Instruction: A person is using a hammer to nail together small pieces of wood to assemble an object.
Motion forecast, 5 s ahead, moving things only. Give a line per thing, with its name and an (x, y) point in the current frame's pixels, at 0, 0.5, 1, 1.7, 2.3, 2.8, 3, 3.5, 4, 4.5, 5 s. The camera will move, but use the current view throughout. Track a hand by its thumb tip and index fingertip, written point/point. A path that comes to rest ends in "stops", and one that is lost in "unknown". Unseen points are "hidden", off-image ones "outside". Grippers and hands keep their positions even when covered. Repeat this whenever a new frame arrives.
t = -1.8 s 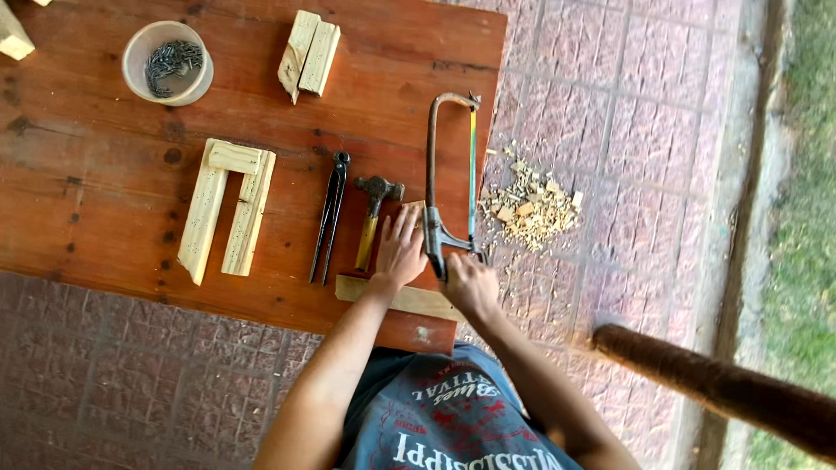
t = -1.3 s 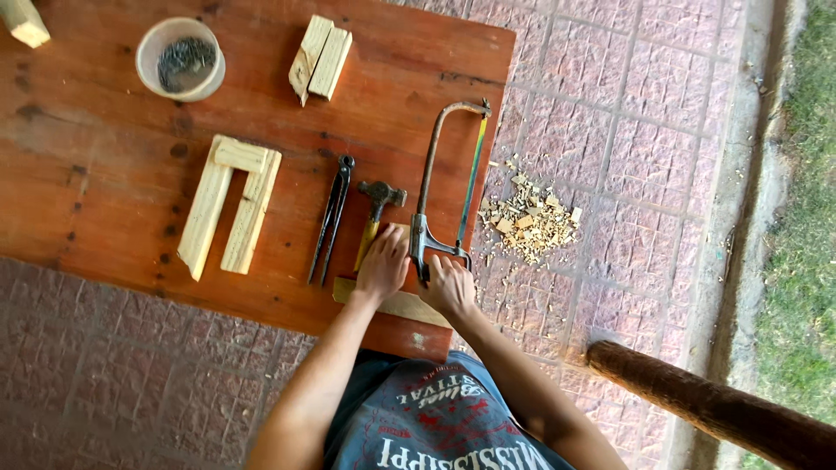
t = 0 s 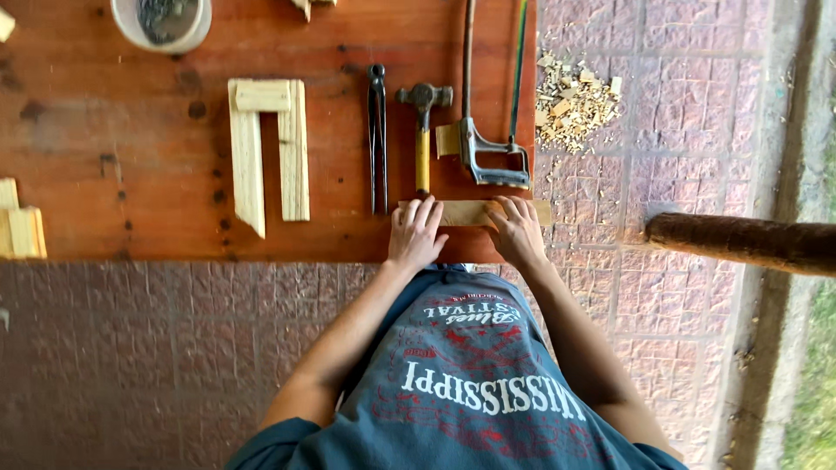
left hand: (445, 236)/(440, 204) (439, 246)/(436, 224) (368, 252)/(356, 232) (244, 236)/(234, 219) (248, 182)/(235, 151) (238, 173)/(219, 136) (237, 172)/(218, 135) (239, 172)/(216, 134) (178, 207)/(157, 190) (60, 277)/(45, 271) (5, 280)/outside
right hand: (487, 230)/(486, 212) (476, 243)/(479, 226) (393, 241)/(390, 230) (279, 214)/(279, 205) (276, 168)/(280, 151) (273, 176)/(297, 147) (274, 177)/(297, 147) (279, 175)/(299, 146) (223, 175)/(218, 161) (97, 219)/(85, 212) (30, 233)/(17, 225)

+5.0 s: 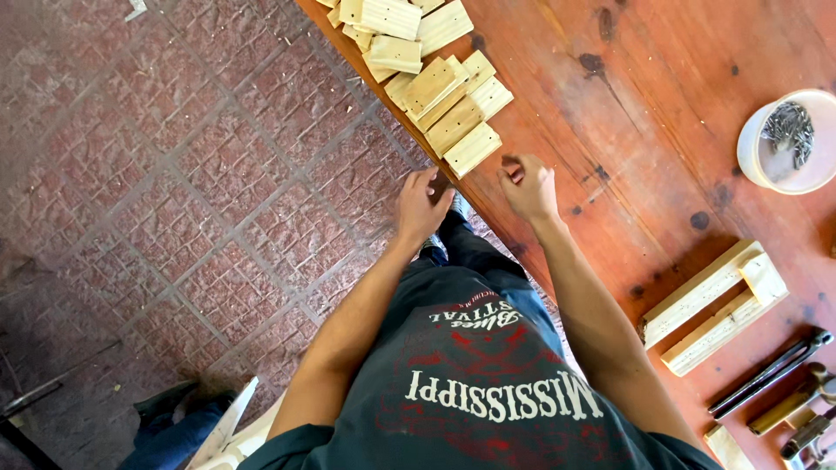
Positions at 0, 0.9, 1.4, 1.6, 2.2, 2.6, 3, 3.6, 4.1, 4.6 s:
small wooden slat with two holes: (472, 149) (481, 156) (576, 235) (616, 267) (736, 308) (738, 298) (735, 295) (735, 294) (728, 295) (728, 295)
left hand: (452, 193)/(438, 170) (455, 181)/(454, 159) (548, 250)/(559, 215) (587, 273)/(607, 244) (722, 320)/(743, 292) (733, 303)/(757, 282) (727, 296)/(754, 280) (734, 294)/(758, 279) (775, 241)/(780, 233) (773, 229)/(766, 225)
right hand: (503, 174)/(503, 158) (502, 169)/(507, 146) (584, 264)/(605, 250) (623, 293)/(643, 284) (747, 341)/(758, 330) (749, 328)/(757, 318) (752, 327)/(757, 318) (762, 326)/(762, 318) (777, 293)/(781, 285) (823, 171)/(831, 159)

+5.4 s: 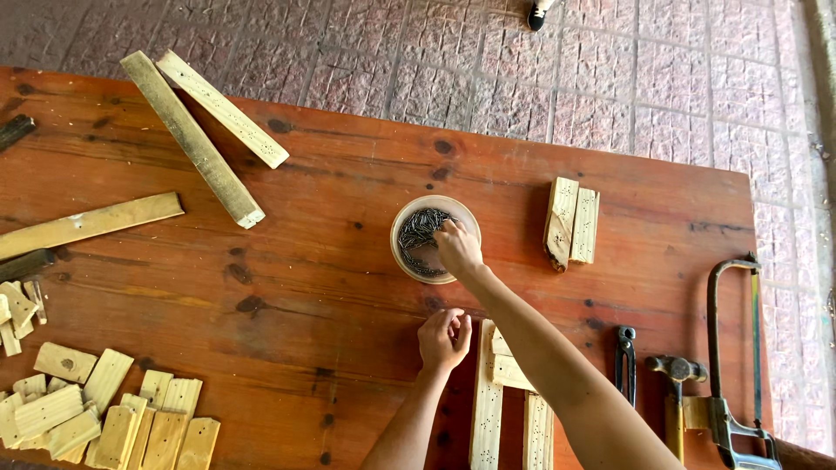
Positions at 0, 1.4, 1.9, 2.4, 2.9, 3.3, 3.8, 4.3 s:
small steel nail: hidden (570, 379) (562, 393) (551, 388) (547, 385) (545, 386) (548, 385) (553, 384)
left hand: (467, 317)/(463, 314) (467, 340)/(472, 340) (545, 388)/(551, 382) (543, 389)/(548, 379) (544, 391)/(549, 381) (545, 392)/(549, 388) (549, 388)/(546, 386) (552, 389)/(551, 384)
right hand: (446, 249)/(439, 243) (571, 380)/(580, 378) (564, 397)/(567, 393) (560, 391)/(560, 389) (551, 392)/(552, 389) (549, 398)/(549, 394) (578, 419)/(575, 413) (683, 430)/(705, 425)

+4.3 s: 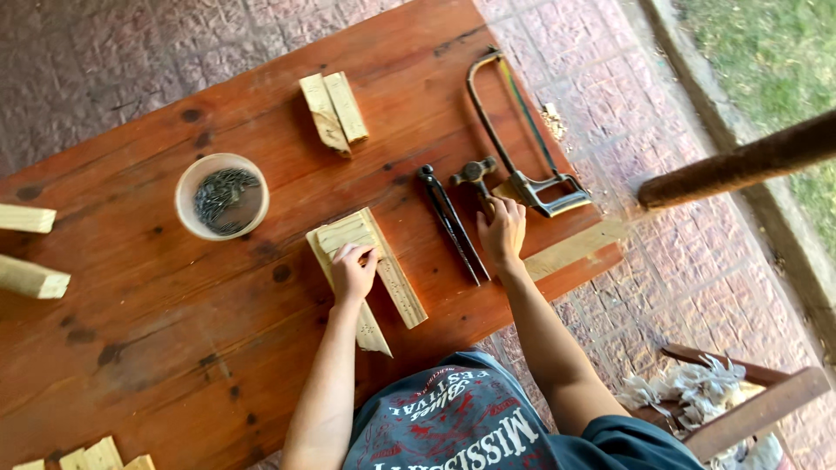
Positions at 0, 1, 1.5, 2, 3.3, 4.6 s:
ball-peen hammer with yellow handle: (487, 200) (432, 255) (412, 261) stops
right hand: (480, 214)/(489, 200) (419, 275)/(430, 277) (401, 281)/(405, 270) stops

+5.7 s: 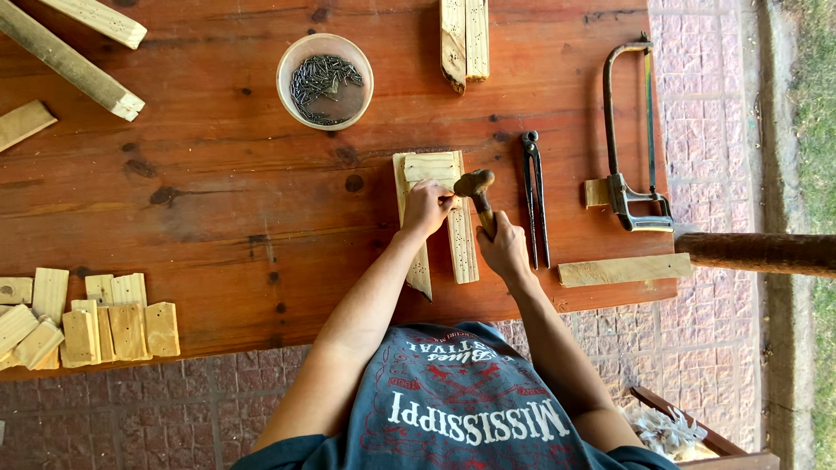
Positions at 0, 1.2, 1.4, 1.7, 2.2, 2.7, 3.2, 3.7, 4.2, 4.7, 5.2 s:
left hand: (453, 198)/(454, 197) (451, 197)/(454, 195) (453, 198)/(454, 197) (452, 198)/(454, 197) (453, 197)/(454, 196) (452, 200)/(442, 184) (447, 203)/(439, 188) (455, 199)/(450, 189) (452, 196)/(450, 196) stops

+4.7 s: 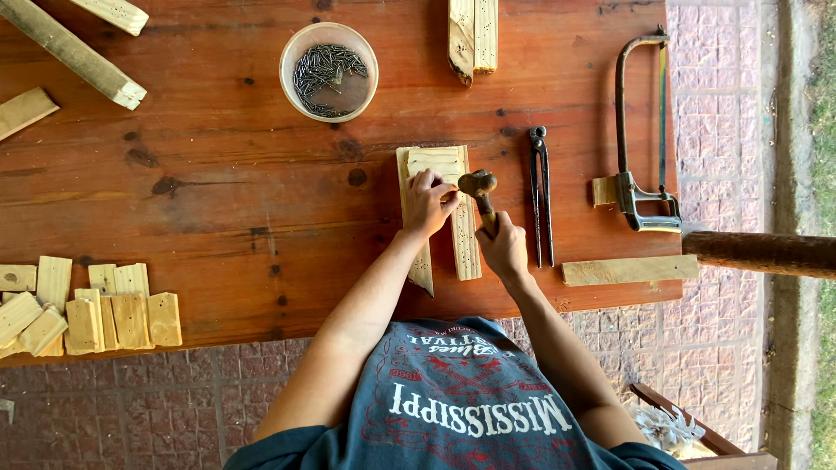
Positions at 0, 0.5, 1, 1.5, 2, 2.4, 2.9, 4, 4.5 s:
ball-peen hammer with yellow handle: (486, 211) (485, 211) (480, 211) (485, 212) (482, 211) (498, 202) (504, 195) (536, 216) (582, 185)
left hand: (456, 192)/(453, 193) (454, 191)/(452, 193) (454, 191)/(451, 193) (458, 197)/(450, 185) (446, 199)/(436, 181) (446, 198)/(436, 180) (447, 200)/(435, 182) (470, 189)/(470, 186) (549, 232)/(551, 205)
right hand: (484, 233)/(491, 225) (484, 231)/(492, 225) (483, 232)/(489, 222) (483, 232)/(491, 225) (480, 230)/(491, 224) (488, 222)/(492, 214) (493, 219)/(501, 214) (527, 233)/(533, 227) (572, 196)/(590, 187)

